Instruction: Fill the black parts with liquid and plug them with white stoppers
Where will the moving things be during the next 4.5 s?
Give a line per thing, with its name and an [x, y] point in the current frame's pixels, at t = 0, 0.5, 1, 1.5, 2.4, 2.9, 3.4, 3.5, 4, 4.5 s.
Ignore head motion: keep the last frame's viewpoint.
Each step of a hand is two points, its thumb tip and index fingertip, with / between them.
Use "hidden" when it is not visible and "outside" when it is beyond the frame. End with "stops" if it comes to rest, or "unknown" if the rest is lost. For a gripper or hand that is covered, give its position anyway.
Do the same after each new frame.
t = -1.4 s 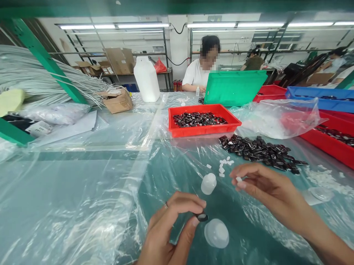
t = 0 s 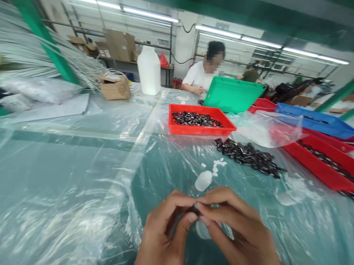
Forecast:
small black plastic part: [194, 210] [195, 208] [196, 206] [198, 204] [194, 204] [190, 202] [192, 204] [194, 206] stops
right hand: [205, 215]/[195, 213] [332, 193]/[330, 190] [289, 188]/[292, 185] [327, 187]/[327, 188] [213, 202]/[203, 203] [210, 213]/[200, 211] [207, 208]/[201, 207] [210, 204]/[202, 205] [210, 203]/[203, 204] [210, 208]/[202, 202]

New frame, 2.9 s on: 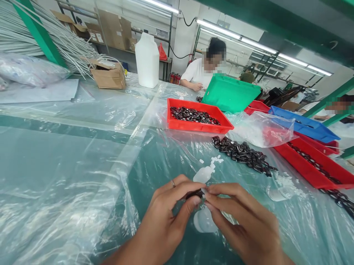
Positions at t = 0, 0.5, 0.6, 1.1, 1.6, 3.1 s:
small black plastic part: [195, 194] [197, 196] [199, 198] [199, 199] [199, 200] [204, 208]
small white stopper: [204, 192] [206, 195] [208, 195] [207, 195] [207, 195] [210, 204]
left hand: [198, 198]/[214, 192] [200, 198]/[217, 190] [200, 198]/[217, 192] [201, 201]/[214, 198] [198, 202]/[212, 199] [198, 214]/[214, 199]
right hand: [215, 205]/[206, 203] [212, 200]/[207, 199] [216, 196]/[209, 197] [215, 195]/[209, 196] [214, 200]/[207, 194] [219, 209]/[214, 207]

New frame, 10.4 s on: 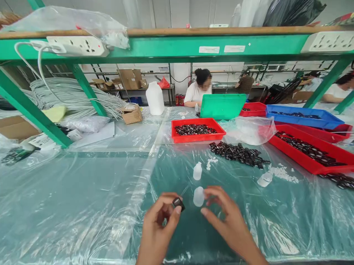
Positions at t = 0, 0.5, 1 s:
small black plastic part: [179, 205] [182, 168] [190, 176]
translucent squeeze bottle: [199, 197] [204, 165] [206, 174]
small white stopper: hidden [184, 168] [190, 176]
left hand: [178, 203]/[179, 207] [183, 170]/[186, 167] [185, 179]/[190, 172]
right hand: [201, 207]/[200, 195] [204, 171]/[201, 162] [207, 178]/[204, 168]

